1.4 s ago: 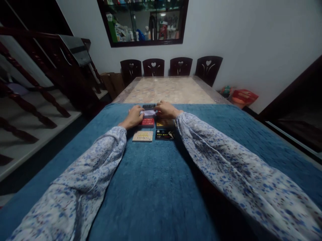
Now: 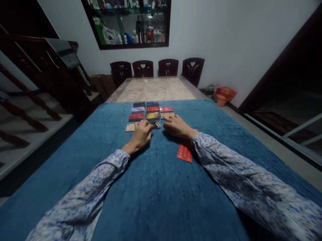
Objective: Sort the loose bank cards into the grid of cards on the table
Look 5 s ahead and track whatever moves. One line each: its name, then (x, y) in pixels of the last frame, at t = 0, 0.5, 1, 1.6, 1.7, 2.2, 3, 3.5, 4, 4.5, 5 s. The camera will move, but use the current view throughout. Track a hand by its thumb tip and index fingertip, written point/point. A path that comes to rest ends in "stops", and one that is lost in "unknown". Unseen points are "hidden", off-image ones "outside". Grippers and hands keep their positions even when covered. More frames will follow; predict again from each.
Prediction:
red card with gold lettering: (185, 153) (185, 153) (184, 150) (184, 151) (183, 151) (180, 146) (172, 144) (172, 142) stops
left hand: (150, 129)/(153, 129) (160, 137)/(163, 138) (170, 145)/(172, 145) (172, 153)/(172, 151) (172, 152)/(172, 151) (172, 151)/(172, 145) (164, 145)/(168, 140) (167, 148)/(168, 138) (166, 148)/(168, 136) stops
right hand: (164, 127)/(165, 129) (176, 134)/(176, 137) (187, 144)/(177, 143) (193, 149)/(176, 145) (192, 148)/(177, 145) (189, 149)/(178, 140) (180, 144)/(174, 138) (179, 141)/(173, 135) (178, 147)/(173, 134) (178, 147)/(172, 134) (177, 147)/(171, 136)

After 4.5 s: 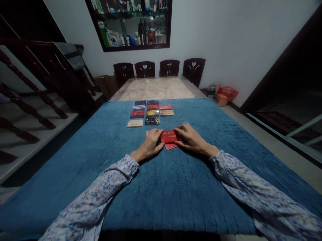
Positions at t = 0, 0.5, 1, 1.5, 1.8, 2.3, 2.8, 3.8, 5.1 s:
red card with gold lettering: (169, 137) (168, 137) (160, 132) (156, 120) (155, 114) (153, 107) stops
left hand: (163, 143)/(166, 132) (162, 143)/(164, 132) (154, 138)/(157, 128) (150, 126)/(153, 118) (149, 120)/(152, 112) (148, 112)/(149, 107) (148, 110)/(149, 107) (149, 111)/(150, 110) (148, 107)/(150, 108)
right hand: (175, 141)/(170, 130) (174, 142)/(169, 132) (166, 137)/(162, 129) (162, 125)/(157, 118) (161, 118)/(159, 114) (159, 111)/(158, 109) (158, 110)/(157, 107) (158, 110)/(157, 109) (160, 107)/(160, 107)

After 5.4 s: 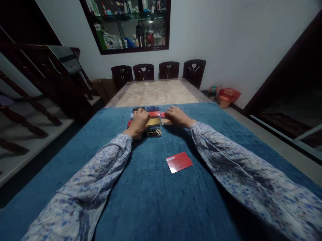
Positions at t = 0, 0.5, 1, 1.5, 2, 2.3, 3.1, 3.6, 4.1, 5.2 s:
left hand: (149, 118)/(150, 120) (152, 130)/(154, 132) (158, 143)/(161, 144) (164, 152)/(166, 153) (174, 168)/(171, 160) (173, 166)/(172, 161) (171, 161)/(171, 160) (169, 160)/(167, 165) (171, 167)/(166, 168) (163, 154)/(167, 154)
right hand: (165, 117)/(165, 118) (172, 128)/(172, 130) (179, 140)/(179, 142) (183, 148)/(182, 149) (184, 167)/(179, 156) (184, 164)/(180, 157) (184, 158)/(182, 157) (184, 157)/(181, 157) (184, 166)/(181, 159) (184, 154)/(180, 155)

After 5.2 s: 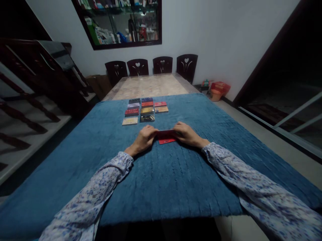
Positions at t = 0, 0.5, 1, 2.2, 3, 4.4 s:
glossy red bank card: (165, 134) (165, 132) (163, 129) (149, 129) (150, 129) (153, 126)
left hand: (156, 134)/(159, 134) (155, 133)/(159, 131) (154, 133)/(157, 132) (140, 129)/(140, 130) (142, 133)/(145, 128) (147, 132)/(149, 121)
right hand: (173, 133)/(169, 135) (172, 133)/(174, 136) (171, 127)/(170, 128) (157, 131)/(151, 128) (157, 128)/(155, 126) (159, 129)/(156, 120)

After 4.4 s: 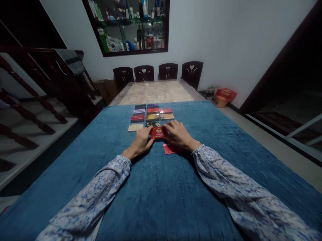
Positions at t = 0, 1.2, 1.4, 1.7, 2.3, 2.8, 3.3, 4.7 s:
glossy red bank card: (159, 133) (167, 110) stops
left hand: (153, 139)/(155, 128) (161, 115)/(163, 111) (161, 113)/(162, 110) (161, 112)/(162, 110) (160, 114)/(161, 113) (161, 115)/(161, 114) (160, 115)/(162, 115) (158, 122)/(161, 122)
right hand: (165, 136)/(162, 127) (173, 113)/(170, 111) (173, 111)/(169, 109) (171, 111)/(169, 109) (171, 114)/(168, 111) (171, 114)/(169, 112) (171, 113)/(169, 112) (174, 119)/(173, 121)

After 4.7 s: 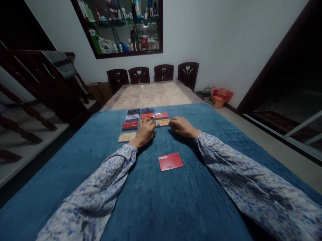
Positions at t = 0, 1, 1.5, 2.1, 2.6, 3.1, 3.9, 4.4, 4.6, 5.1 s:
glossy red bank card: (171, 161) (171, 161) (170, 162) (169, 164) (168, 163) (170, 155) (169, 152) (168, 150) (165, 151) (160, 154)
left hand: (153, 129)/(156, 129) (156, 152)/(162, 152) (160, 158)/(163, 157) (164, 168)/(163, 162) (163, 166)/(165, 161) (160, 156)/(165, 154) (157, 154)/(162, 151) (156, 153)/(160, 148) (154, 152)/(157, 145) (153, 152)/(155, 150)
right hand: (171, 126)/(169, 127) (173, 147)/(171, 150) (175, 155)/(172, 155) (174, 168)/(172, 157) (174, 163)/(172, 158) (176, 155)/(171, 151) (177, 149)/(175, 149) (171, 142)/(167, 140) (166, 144)/(160, 142) (159, 152)/(156, 149)

